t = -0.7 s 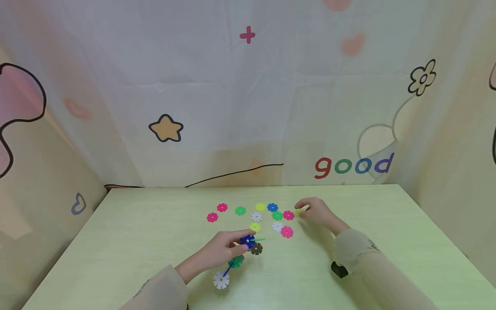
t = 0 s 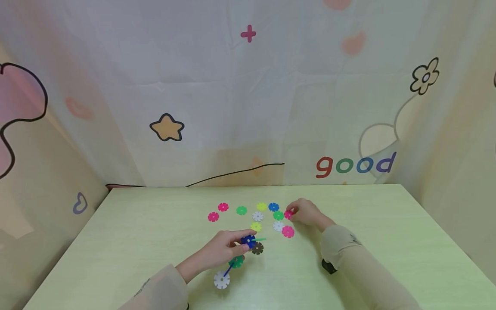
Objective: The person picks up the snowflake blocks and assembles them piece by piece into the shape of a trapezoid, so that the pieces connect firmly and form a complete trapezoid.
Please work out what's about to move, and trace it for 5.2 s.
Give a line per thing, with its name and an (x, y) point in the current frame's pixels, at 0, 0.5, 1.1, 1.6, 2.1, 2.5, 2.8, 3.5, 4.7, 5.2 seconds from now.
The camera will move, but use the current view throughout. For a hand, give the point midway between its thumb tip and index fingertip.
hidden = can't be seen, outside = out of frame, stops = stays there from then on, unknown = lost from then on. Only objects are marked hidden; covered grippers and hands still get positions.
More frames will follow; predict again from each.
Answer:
magenta snowflake block: (289, 214) (290, 214) (294, 211) (287, 219) (276, 229) (275, 231) (274, 233) (272, 237) (270, 239) (264, 236)
left hand: (257, 234) (258, 233) (256, 228) (257, 225) (257, 226) (259, 227) (260, 229) (259, 231) (268, 234) (264, 229)
right hand: (287, 210) (289, 210) (293, 206) (285, 211) (276, 221) (274, 223) (273, 225) (271, 228) (269, 230) (282, 217)

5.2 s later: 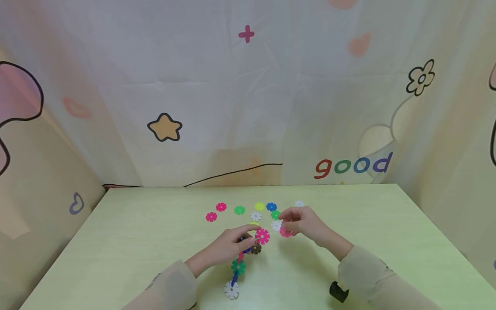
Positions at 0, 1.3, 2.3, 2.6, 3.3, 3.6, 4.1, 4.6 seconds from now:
yellow snowflake block: hidden (300, 216) (286, 223) (278, 228) (271, 232) (270, 235) stops
right hand: (280, 217) (299, 212) (287, 217) (279, 221) (274, 226) (272, 228) stops

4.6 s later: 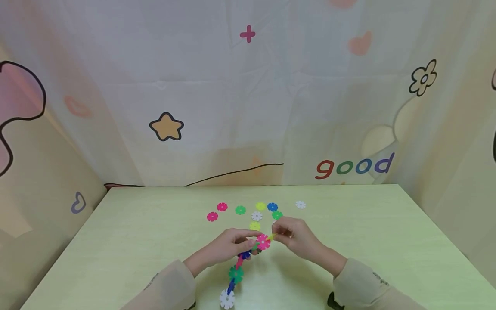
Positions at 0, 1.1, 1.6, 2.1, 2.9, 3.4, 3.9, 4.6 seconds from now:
multicolored snowflake block chain: (240, 262) (248, 260) (237, 256) (224, 251) (226, 251) (226, 252) (227, 252) (231, 252)
magenta snowflake block: (263, 242) (262, 241) (250, 237) (237, 232) (239, 233) (240, 234) (241, 234) (245, 234)
yellow snowflake block: (270, 238) (268, 233) (256, 229) (244, 224) (246, 224) (247, 225) (248, 226) (252, 227)
left hand: (261, 233) (265, 231) (254, 228) (242, 223) (243, 224) (243, 225) stops
right hand: (273, 231) (271, 227) (270, 224) (283, 223) (276, 220) (276, 221) (278, 223) (279, 217)

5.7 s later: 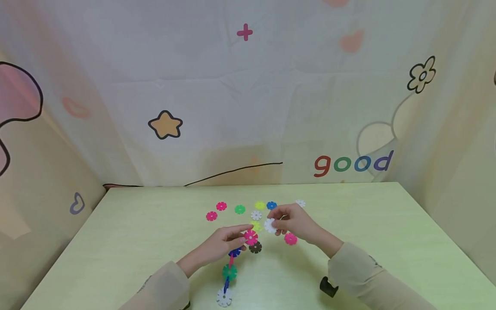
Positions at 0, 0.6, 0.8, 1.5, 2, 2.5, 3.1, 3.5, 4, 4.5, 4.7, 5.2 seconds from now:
multicolored snowflake block chain: (235, 253) (234, 253) (235, 253) (230, 268) (228, 268) (226, 271) (242, 257) (244, 259) (242, 260) (234, 255) stops
yellow snowflake block: (259, 231) (261, 235) (262, 235) (264, 238) (264, 237) (265, 240) (264, 232) (261, 229) (258, 231) (246, 225) stops
white snowflake block: (270, 226) (272, 230) (273, 232) (274, 233) (273, 233) (273, 235) (272, 225) (268, 223) (263, 223) (248, 216) stops
left hand: (252, 227) (253, 229) (254, 230) (263, 232) (264, 234) (264, 237) (265, 226) (266, 222) (263, 218) (251, 212) (249, 212) (247, 214)
right hand: (270, 217) (271, 222) (271, 223) (271, 223) (272, 223) (270, 225) (268, 215) (266, 213) (270, 213) (285, 225) (285, 230) (288, 235)

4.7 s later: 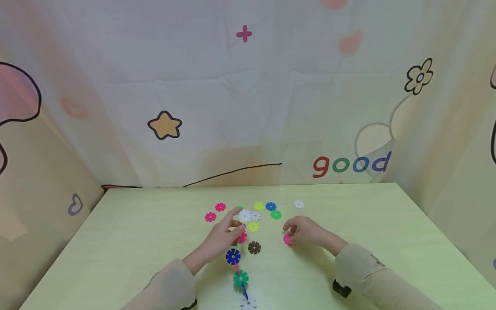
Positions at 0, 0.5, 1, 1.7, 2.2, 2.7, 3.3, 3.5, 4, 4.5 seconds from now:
multicolored snowflake block chain: (233, 257) (234, 258) (237, 260) (244, 262) (247, 262) (248, 264) (253, 266) (254, 267) (267, 263) (268, 265)
magenta snowflake block: (242, 238) (241, 238) (243, 239) (247, 240) (249, 241) (250, 242) (252, 244) (254, 245) stops
yellow snowflake block: (244, 226) (243, 227) (244, 228) (247, 229) (248, 230) (250, 230) (251, 231) (252, 232) (253, 233) (251, 238)
white snowflake block: (245, 216) (244, 217) (244, 218) (247, 219) (248, 219) (249, 220) (249, 221) (251, 222) (247, 224) (244, 230)
pink snowflake block: (288, 239) (289, 241) (277, 234) (260, 226) (257, 228) (257, 227) (256, 228) (258, 227) (254, 227) (254, 231)
left hand: (248, 212) (246, 214) (249, 215) (251, 215) (252, 216) (253, 217) (254, 219) (255, 219) (256, 219) (257, 225)
right hand: (284, 231) (287, 235) (277, 228) (263, 221) (260, 222) (259, 223) (259, 225) (258, 224) (257, 223) (257, 228)

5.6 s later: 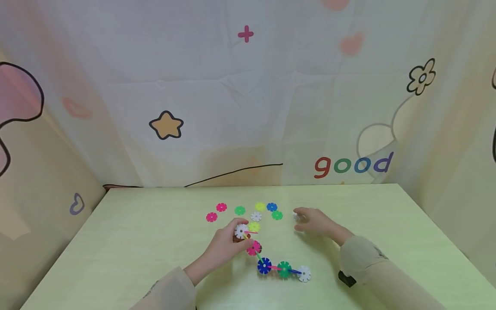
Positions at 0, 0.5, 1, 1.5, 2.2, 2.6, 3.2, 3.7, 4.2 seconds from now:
white snowflake block: (241, 231) (242, 231) (241, 232) (241, 231) (243, 232) (244, 233) (245, 235) (243, 239) (239, 241)
pink snowflake block: (251, 232) (252, 233) (252, 233) (252, 233) (253, 233) (255, 234) (256, 236) (252, 239) (248, 243)
white snowflake block: (298, 218) (296, 228) (296, 228) (295, 230) (274, 234) (268, 236) (268, 236) (265, 239) (259, 241)
right hand: (293, 214) (293, 223) (295, 224) (293, 223) (274, 226) (269, 228) (268, 228) (265, 231) (260, 234)

